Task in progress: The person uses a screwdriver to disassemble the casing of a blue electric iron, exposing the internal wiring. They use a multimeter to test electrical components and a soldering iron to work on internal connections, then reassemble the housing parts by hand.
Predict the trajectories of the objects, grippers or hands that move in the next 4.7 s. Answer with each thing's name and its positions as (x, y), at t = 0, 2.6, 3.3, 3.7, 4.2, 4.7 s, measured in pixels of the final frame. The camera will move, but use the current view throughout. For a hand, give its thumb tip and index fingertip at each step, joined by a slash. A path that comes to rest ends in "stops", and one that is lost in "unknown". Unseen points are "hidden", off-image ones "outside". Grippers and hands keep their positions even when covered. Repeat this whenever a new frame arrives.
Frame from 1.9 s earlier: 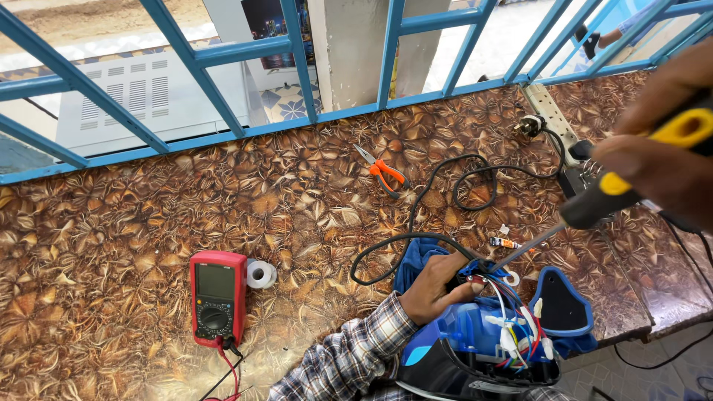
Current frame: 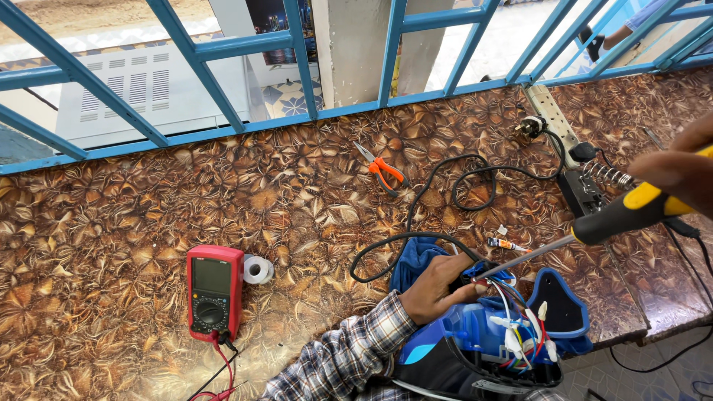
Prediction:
long screwdriver with black and yellow handle: (602, 223) (579, 212) (650, 293) (640, 291) (624, 282) (502, 264)
left hand: (485, 287)/(491, 260) (495, 293)/(486, 287) (484, 286)/(495, 251) (480, 282)/(494, 254) (474, 279)/(488, 249) (466, 270)/(495, 245)
right hand: (649, 169)/(635, 162) (607, 189)/(564, 158) (491, 310)/(506, 288) (496, 288)/(507, 278) (485, 270)/(480, 268) (485, 267)/(480, 268)

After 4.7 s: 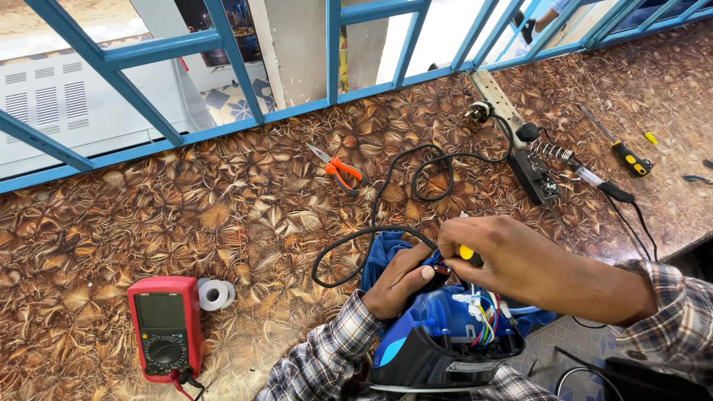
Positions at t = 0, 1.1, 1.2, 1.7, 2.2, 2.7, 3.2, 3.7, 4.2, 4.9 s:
long screwdriver with black and yellow handle: (470, 255) (545, 236) (544, 237) (527, 220) (526, 224) (525, 221) (529, 229) (519, 202) (496, 202) (589, 234)
blue electric iron: (446, 334) (437, 330) (436, 331) (437, 332) (435, 334) (433, 335) (430, 335) (418, 324) (434, 337) (450, 352)
left hand: (436, 267)/(461, 236) (423, 265)/(445, 242) (422, 266)/(444, 245) (418, 266)/(443, 243) (422, 266)/(446, 246) (424, 268)/(444, 239) (421, 269)/(444, 251) (395, 266)/(416, 258) (410, 280)/(415, 275) (439, 294)/(459, 264)
right hand: (454, 260)/(449, 262) (453, 276)/(454, 274) (459, 272)/(453, 273) (443, 274)/(445, 270) (442, 276)/(444, 272) (441, 274)/(448, 273) (442, 276)/(440, 271) (491, 214)/(495, 214) (484, 205)/(485, 203) outside

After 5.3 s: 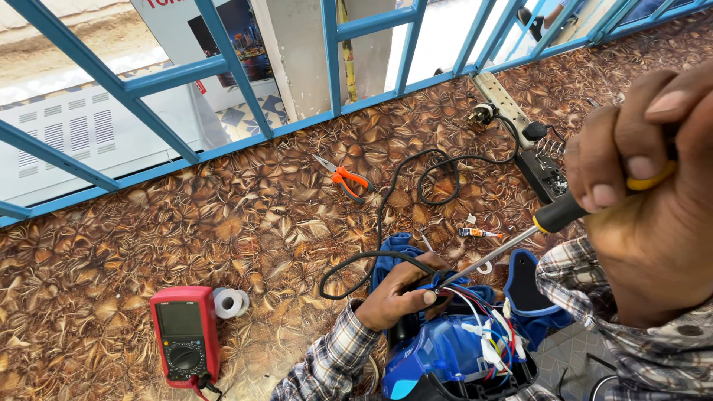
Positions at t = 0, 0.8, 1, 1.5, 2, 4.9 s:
long screwdriver with black and yellow handle: (559, 214) (547, 187) (554, 194) (561, 191) (570, 215) hidden
left hand: (437, 295)/(455, 277) (426, 290)/(444, 270) (426, 292)/(443, 270) (423, 292)/(441, 271) (419, 291)/(436, 274) (429, 300)/(450, 296)
right hand: (701, 106)/(659, 120) (595, 88)/(581, 124) (614, 113)/(609, 132) (617, 111)/(602, 135) (659, 154)/(662, 177) unknown

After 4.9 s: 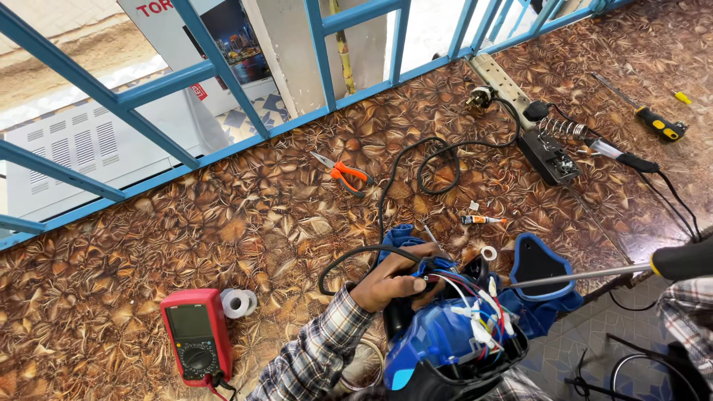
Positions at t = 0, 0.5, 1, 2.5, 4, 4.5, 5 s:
long screwdriver with black and yellow handle: hidden (626, 275) (660, 290) hidden (495, 287) (487, 288) (498, 289)
blue electric iron: (449, 340) (457, 341) (465, 340) (465, 350) (471, 366) stops
left hand: (428, 291)/(450, 284) (422, 292)/(442, 283) (435, 291)/(449, 285) (442, 299)/(458, 288) (449, 313)/(459, 298) (448, 312)/(453, 300) (448, 314)/(464, 298)

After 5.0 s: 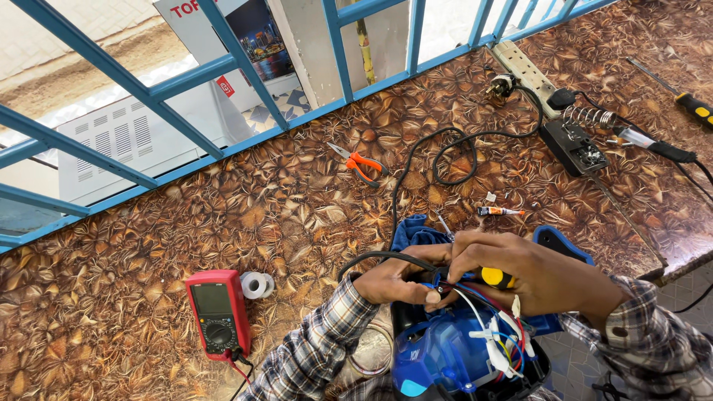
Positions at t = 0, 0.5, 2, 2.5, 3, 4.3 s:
long screwdriver with black and yellow handle: (495, 276) (492, 274) (645, 197) (620, 199) (609, 228) (616, 253)
left hand: (439, 296)/(459, 284) (442, 299)/(459, 288) (440, 305)/(454, 289) (455, 264)/(469, 281) (453, 258)/(457, 211) (460, 266)/(466, 273)
right hand: (466, 290)/(450, 285) (464, 286)/(451, 284) outside/(709, 181) (688, 169)/(678, 183) outside/(704, 219) outside/(681, 236)

